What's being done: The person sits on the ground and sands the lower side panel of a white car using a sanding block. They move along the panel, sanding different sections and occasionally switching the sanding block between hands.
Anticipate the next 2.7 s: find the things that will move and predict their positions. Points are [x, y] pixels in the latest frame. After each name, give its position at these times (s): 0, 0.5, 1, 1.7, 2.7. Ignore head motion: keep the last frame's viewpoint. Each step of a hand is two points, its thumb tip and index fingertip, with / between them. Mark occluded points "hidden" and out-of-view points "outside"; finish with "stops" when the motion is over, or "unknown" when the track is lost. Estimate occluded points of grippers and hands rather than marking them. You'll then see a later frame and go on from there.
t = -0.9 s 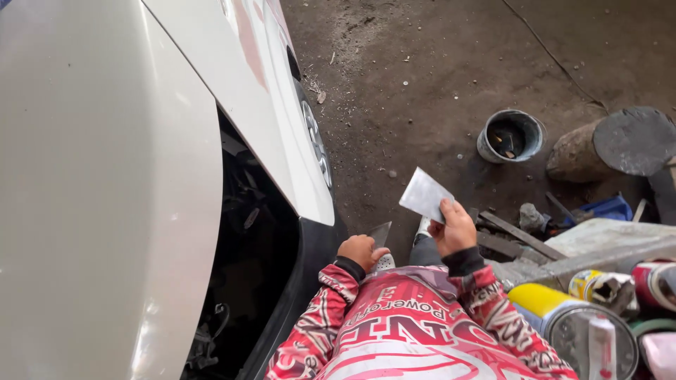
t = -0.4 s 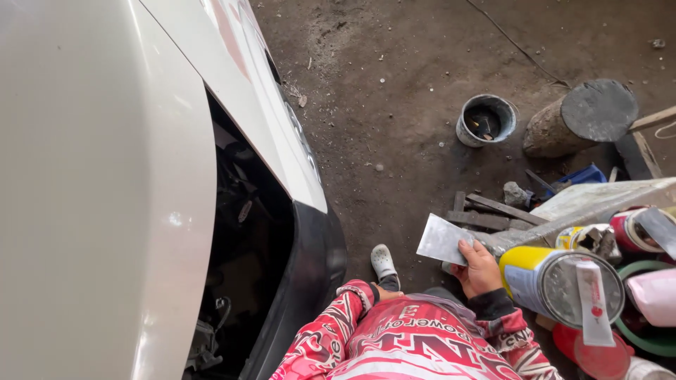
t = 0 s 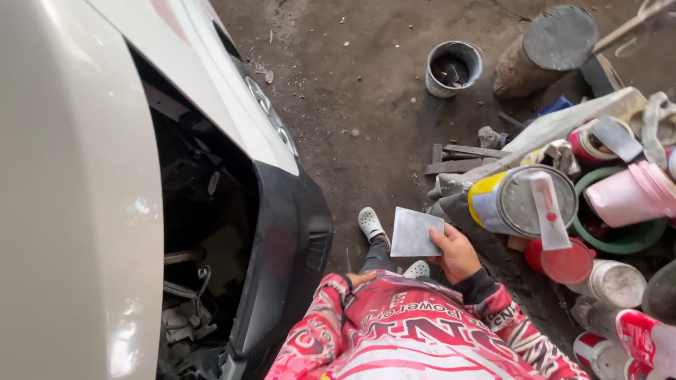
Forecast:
shiny rectangular metal putty spreader: [416, 233] [473, 304] [518, 279] [379, 145] [392, 168]
dark gray metal putty spreader: hidden hidden [427, 276] [340, 148] [383, 150]
left hand: [375, 278]/[367, 291] [369, 329]/[376, 325] [451, 297]/[419, 292] [338, 156]/[336, 154] [383, 167]/[372, 143]
right hand: [435, 232]/[427, 228] [498, 307]/[488, 300] [541, 283]/[531, 275] [389, 154]/[389, 148] [398, 182]/[406, 179]

